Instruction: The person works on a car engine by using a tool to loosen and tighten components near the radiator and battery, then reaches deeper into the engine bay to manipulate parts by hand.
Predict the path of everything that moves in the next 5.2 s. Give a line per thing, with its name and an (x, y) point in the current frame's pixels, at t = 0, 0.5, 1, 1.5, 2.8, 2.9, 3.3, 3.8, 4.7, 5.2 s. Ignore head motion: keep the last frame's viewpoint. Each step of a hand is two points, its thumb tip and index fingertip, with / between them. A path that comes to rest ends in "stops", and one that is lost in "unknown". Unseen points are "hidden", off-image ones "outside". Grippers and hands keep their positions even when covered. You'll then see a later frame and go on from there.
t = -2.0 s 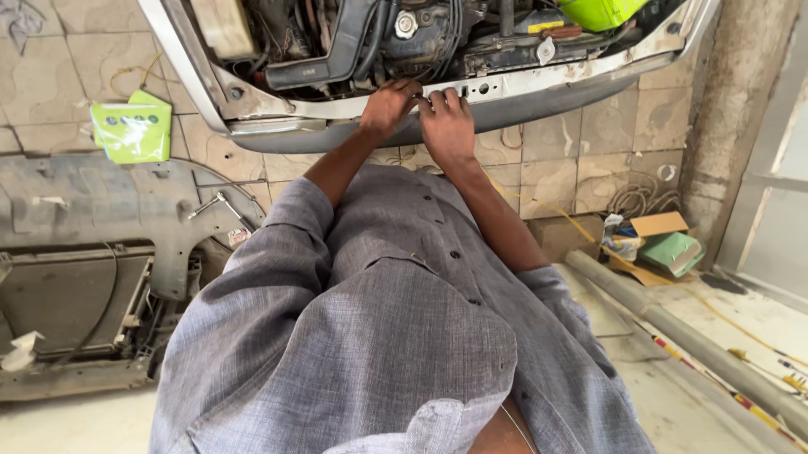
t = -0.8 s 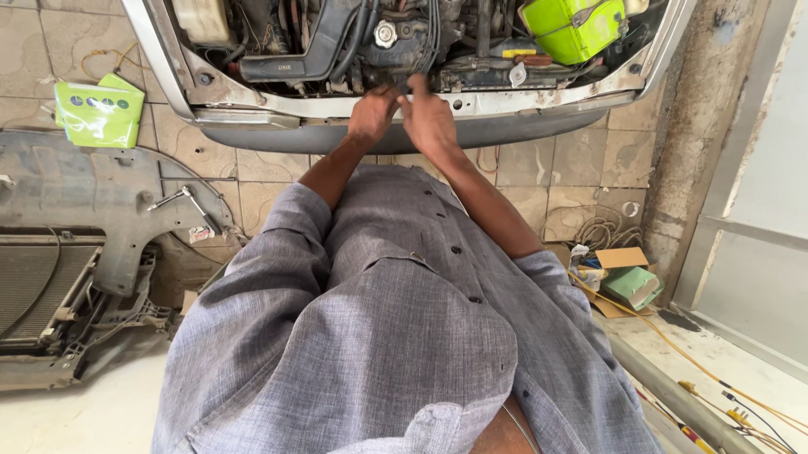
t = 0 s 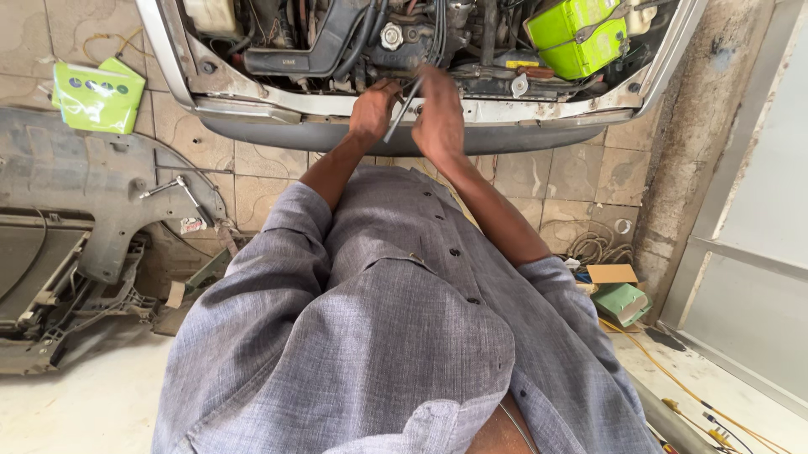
dark T-handle socket wrench: (404, 107) (404, 94) (407, 101) (408, 112) (408, 102) (408, 102) (397, 109) (392, 81) (421, 88) (412, 98)
left hand: (393, 98)/(400, 88) (397, 95)/(398, 85) (396, 99)/(400, 88) (399, 103)/(403, 92) (398, 99)/(403, 85) (397, 99)/(403, 85) (401, 96)/(403, 80) (407, 103)/(393, 71) (415, 107)/(422, 79) (395, 116)/(415, 85)
right hand: (425, 109)/(424, 72) (416, 105)/(417, 65) (414, 100)/(431, 66) (408, 106)/(430, 79) (423, 114)/(419, 73) (424, 116)/(410, 83) (413, 108)/(414, 91) (402, 99)/(412, 85) (416, 95)/(440, 74) (405, 111)/(414, 93)

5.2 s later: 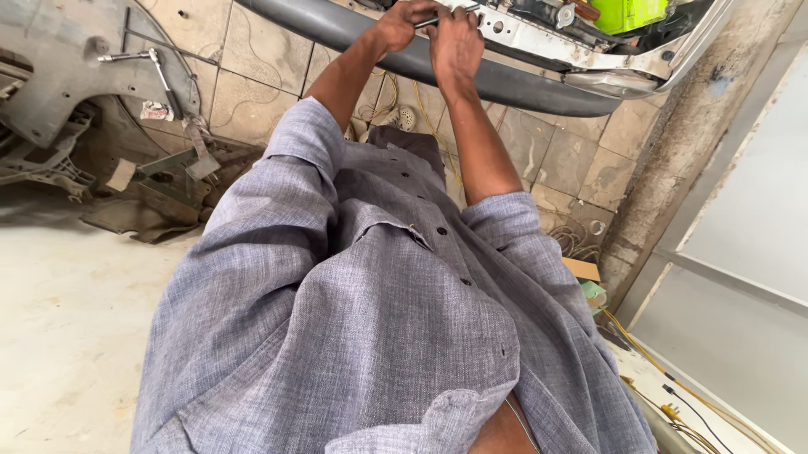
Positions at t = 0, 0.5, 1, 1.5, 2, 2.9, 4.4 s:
dark T-handle socket wrench: (436, 19) (443, 26) (463, 25) (492, 53) (469, 156) (518, 177) (474, 180)
left hand: (410, 35)/(441, 5) (424, 10)/(421, 9) (404, 56)/(408, 41) (346, 121)/(348, 119) (326, 148)/(326, 136) (343, 148)/(356, 137) (346, 187)/(342, 176)
right hand: (426, 30)/(442, 12) (448, 0)/(440, 27) (459, 17)/(452, 27) (488, 58)/(479, 59) (484, 176)/(473, 178) (528, 190)/(522, 196) (482, 190)/(491, 191)

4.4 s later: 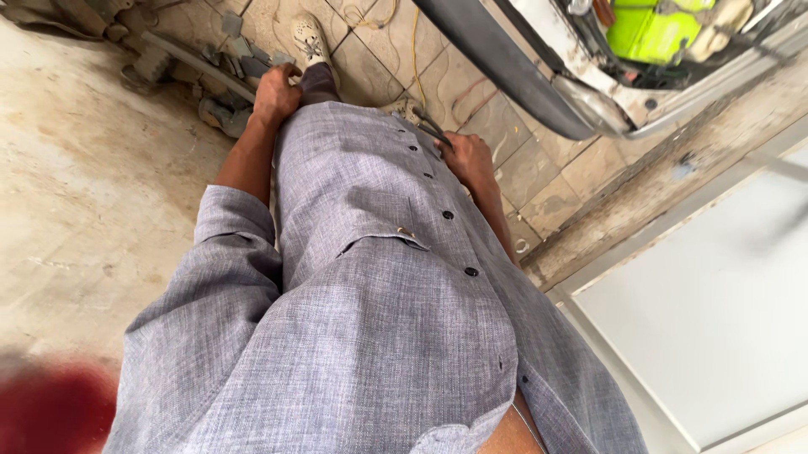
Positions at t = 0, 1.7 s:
dark T-handle socket wrench: (432, 129) outside
left hand: (296, 87)/(297, 73) outside
right hand: (436, 142)/(444, 148) outside

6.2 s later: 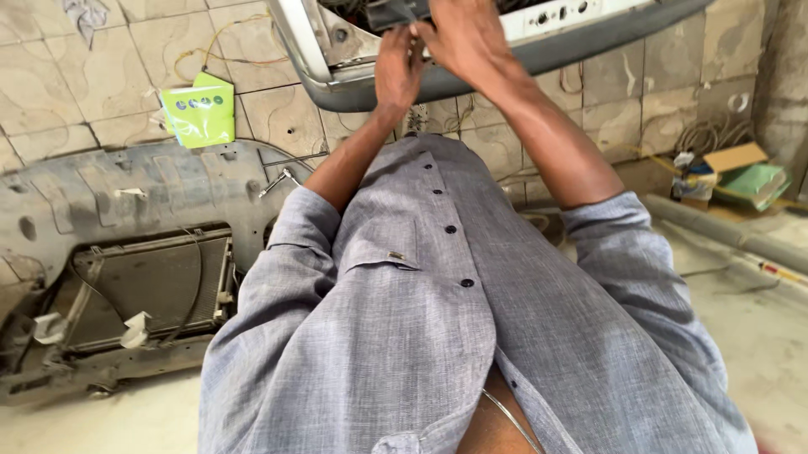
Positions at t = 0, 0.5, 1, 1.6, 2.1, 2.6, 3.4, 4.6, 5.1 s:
dark T-handle socket wrench: (413, 32) (408, 41) (412, 51) (535, 119) (626, 185) (692, 165) outside outside outside
left hand: (418, 42)/(417, 30) (411, 43)/(409, 31) (417, 47)/(421, 30) (517, 113)/(529, 108) (608, 188)/(620, 179) (675, 156)/(682, 145) outside outside outside
right hand: (419, 24)/(425, 3) (427, 40)/(427, 13) unknown

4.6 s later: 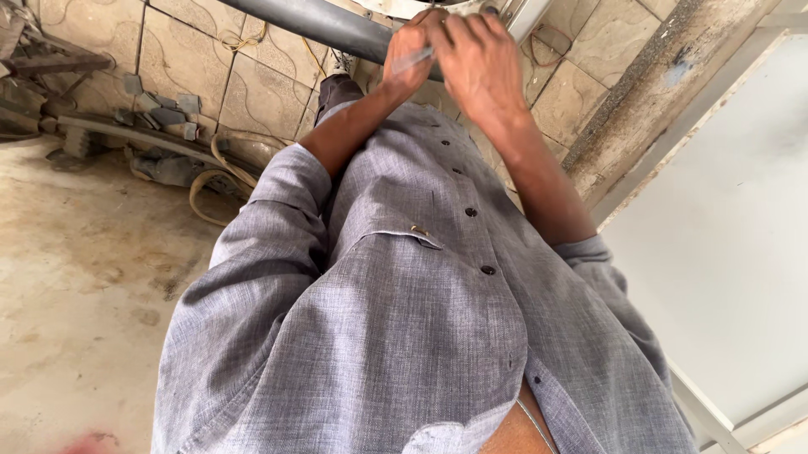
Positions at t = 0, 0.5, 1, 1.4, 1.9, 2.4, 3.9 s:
dark T-handle socket wrench: (425, 50) (440, 31) (455, 11) (476, 36) (580, 42) (575, 6) (567, 10)
left hand: (437, 39)/(443, 18) (450, 10)/(448, 5) (444, 19)/(450, 7) (455, 53)/(463, 33) (325, 86)/(315, 77) (323, 113)/(316, 110) (325, 101)/(317, 95)

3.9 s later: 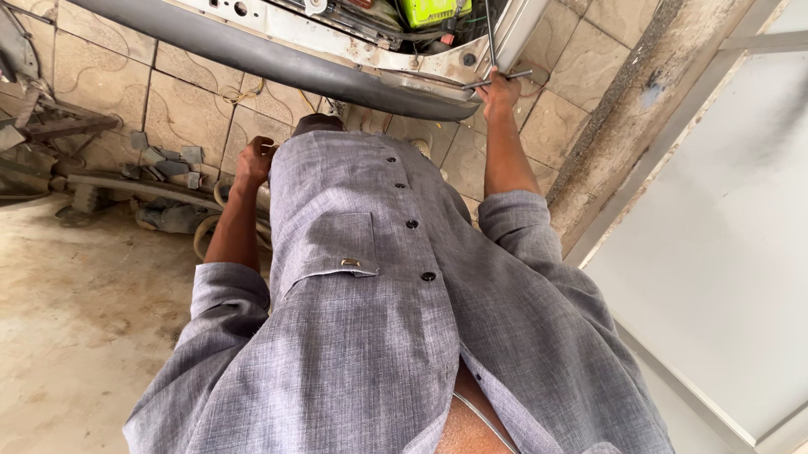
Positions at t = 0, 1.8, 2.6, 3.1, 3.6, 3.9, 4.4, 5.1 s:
dark T-handle socket wrench: (491, 48) (443, 34) stops
left hand: (278, 145)/(271, 140) (251, 127)/(245, 120) (354, 68)/(363, 38) (350, 69)/(358, 40) (348, 67)/(356, 36) (348, 69)/(355, 38) stops

